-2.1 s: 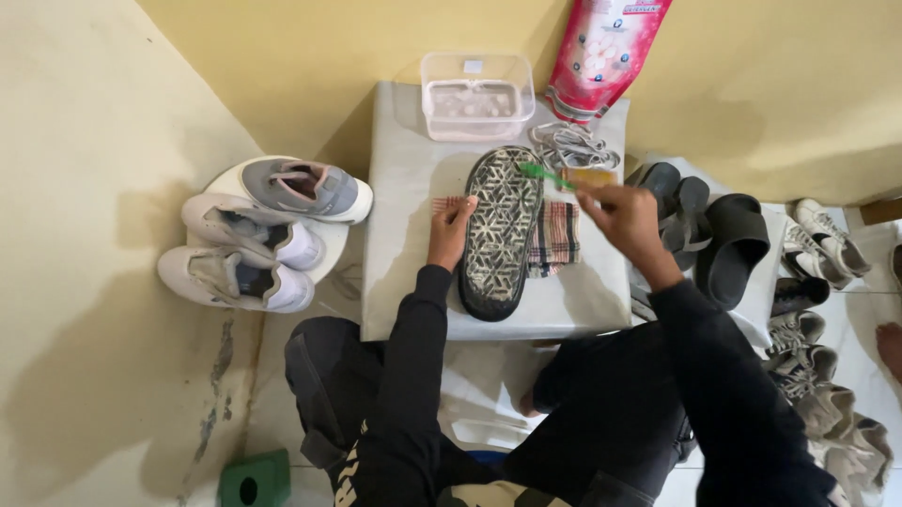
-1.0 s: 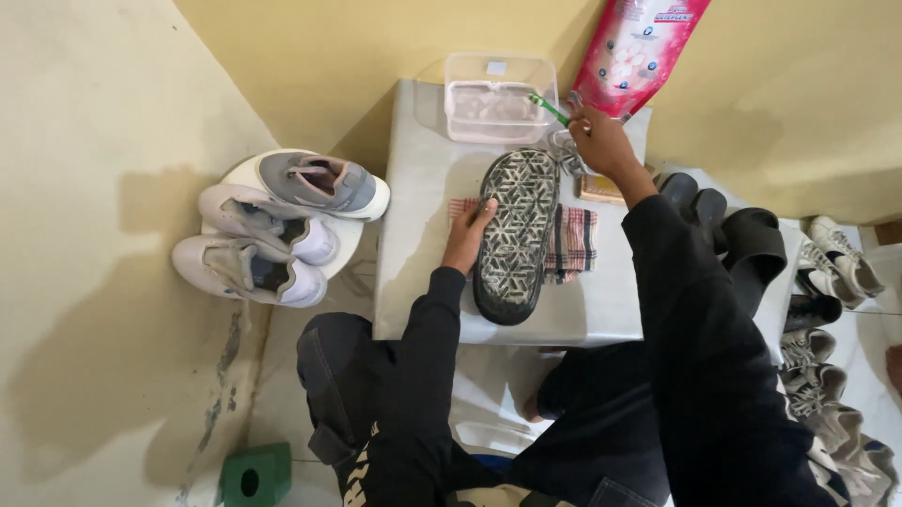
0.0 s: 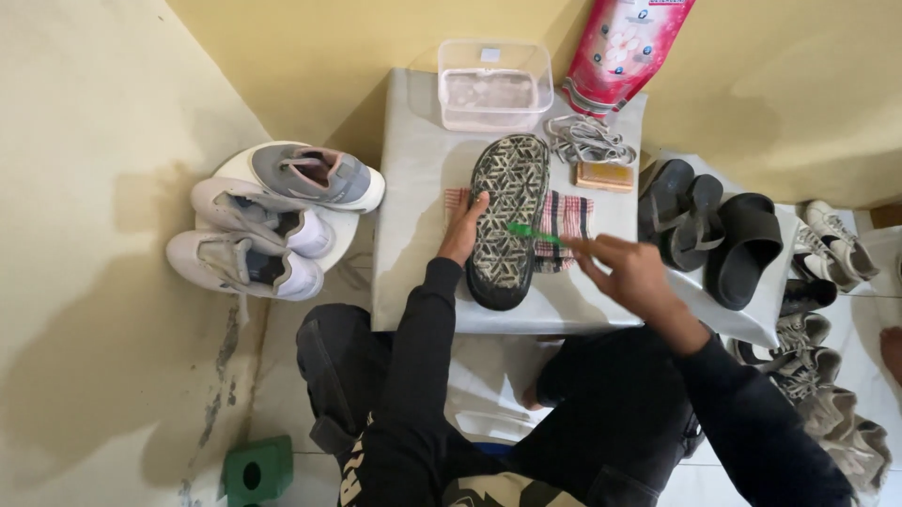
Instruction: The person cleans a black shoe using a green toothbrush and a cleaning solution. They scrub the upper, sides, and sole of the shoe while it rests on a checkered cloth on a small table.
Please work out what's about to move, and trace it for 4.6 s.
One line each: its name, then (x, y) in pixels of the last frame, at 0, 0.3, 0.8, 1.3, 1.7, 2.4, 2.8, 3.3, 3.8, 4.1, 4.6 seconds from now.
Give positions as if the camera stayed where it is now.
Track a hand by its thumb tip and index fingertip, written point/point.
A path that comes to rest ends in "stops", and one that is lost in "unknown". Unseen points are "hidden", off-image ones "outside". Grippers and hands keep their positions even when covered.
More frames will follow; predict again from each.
green toothbrush: (545, 238) (548, 277) (550, 278) (566, 253) (571, 223) (566, 219) (570, 149) (525, 155) (523, 160) (533, 174) (516, 251)
right hand: (576, 254)/(565, 246) (581, 291)/(568, 285) (584, 291)/(570, 288) (597, 259)/(586, 256) (602, 236)/(593, 230) (598, 236)/(595, 230) (591, 166)/(582, 155) (544, 177)/(539, 167) (541, 178)/(539, 172) (558, 189)/(551, 184) (544, 261)/(534, 255)

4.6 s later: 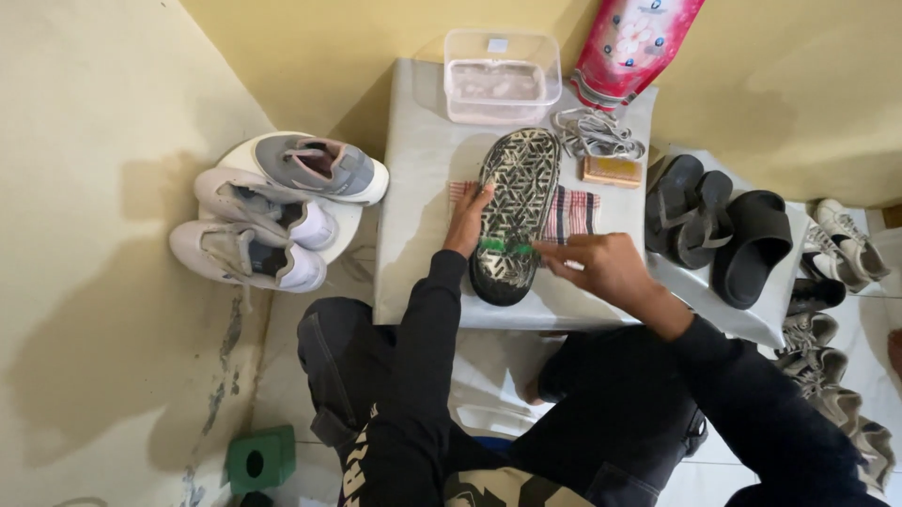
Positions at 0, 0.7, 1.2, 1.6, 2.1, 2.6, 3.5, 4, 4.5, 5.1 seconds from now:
black slide sandal with patterned sole: (514, 214) (522, 218) (531, 216) (529, 206) (520, 204) (522, 205) stops
green toothbrush: (520, 249) (529, 235) (545, 222) (562, 198) (546, 189) (538, 201) (500, 264) (495, 261) (504, 269) (506, 274)
left hand: (493, 181)/(479, 178) (499, 203)/(486, 199) (504, 171)/(501, 196) (482, 185)/(517, 192) (462, 195)/(491, 198) (467, 197)/(497, 202) stops
right hand: (549, 260)/(539, 253) (553, 250)/(544, 241) (566, 239)/(556, 225) (582, 221)/(576, 207) (567, 218)/(555, 204) (558, 229)/(550, 223) (531, 284)/(516, 273) (521, 278)/(509, 266) (534, 285)/(519, 276) (537, 291)/(523, 285)

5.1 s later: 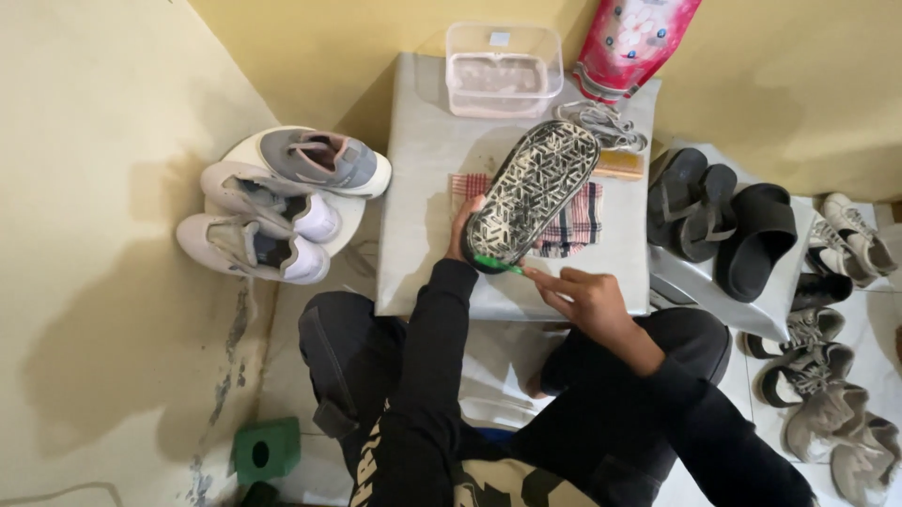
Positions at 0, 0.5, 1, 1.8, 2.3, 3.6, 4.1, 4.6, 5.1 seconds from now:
black slide sandal with patterned sole: (531, 194) (529, 195) (534, 197) (529, 193) (531, 192) (548, 203) (552, 209) (560, 202) (548, 160)
green toothbrush: (510, 268) (525, 255) (542, 260) (568, 189) (591, 143) (586, 155) (601, 169) (621, 181) (544, 216)
left hand: (475, 192)/(497, 195) (480, 189)/(511, 191) (482, 191)/(515, 193) (476, 183)/(513, 187) (482, 185)/(518, 189) (541, 237)/(532, 213) (551, 245)/(537, 219) (560, 245)/(541, 209) (525, 225)/(528, 188)
right hand: (541, 284)/(527, 279) (551, 278)/(538, 268) (568, 283)/(567, 290) (586, 218)/(582, 222) (603, 168)/(599, 159) (608, 180)/(596, 171) (626, 196)/(615, 184) (651, 215)/(634, 203) (573, 245)/(559, 237)

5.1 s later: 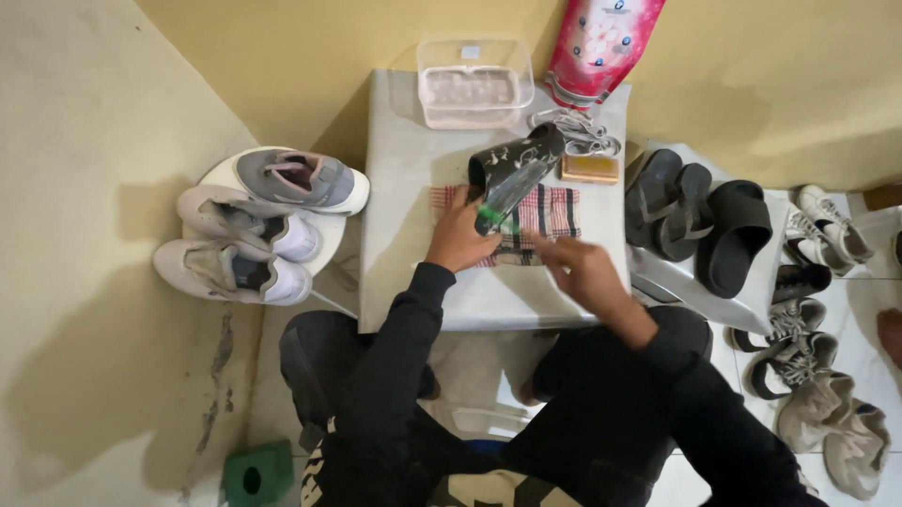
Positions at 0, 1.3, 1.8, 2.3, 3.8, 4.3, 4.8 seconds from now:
green toothbrush: (513, 228) (566, 171) (539, 201) (554, 182) (543, 87) (518, 88) (521, 94)
left hand: (497, 238)/(498, 201) (486, 251)/(484, 197) (478, 244)/(477, 199) (469, 242)/(475, 201) stops
right hand: (543, 255)/(528, 248) (583, 205)/(576, 184) (561, 236)/(548, 214) (573, 220)/(563, 200) (562, 96)/(572, 97) (538, 82)/(544, 85) (533, 90)/(531, 87)

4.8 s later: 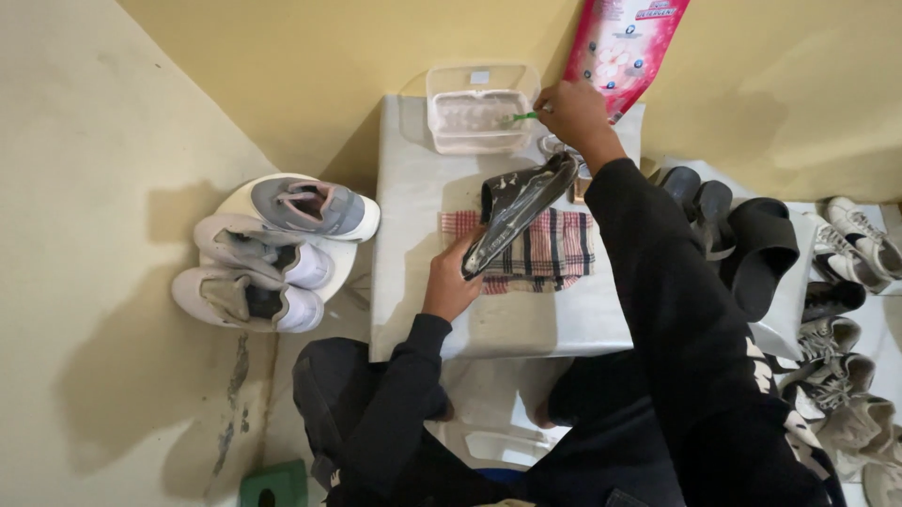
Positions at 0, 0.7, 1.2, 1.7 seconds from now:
green toothbrush: (533, 115) (537, 110) (553, 123) (584, 156)
right hand: (545, 112)/(543, 108) (557, 109)/(556, 105) (573, 132)/(568, 121) (610, 170)/(598, 185)

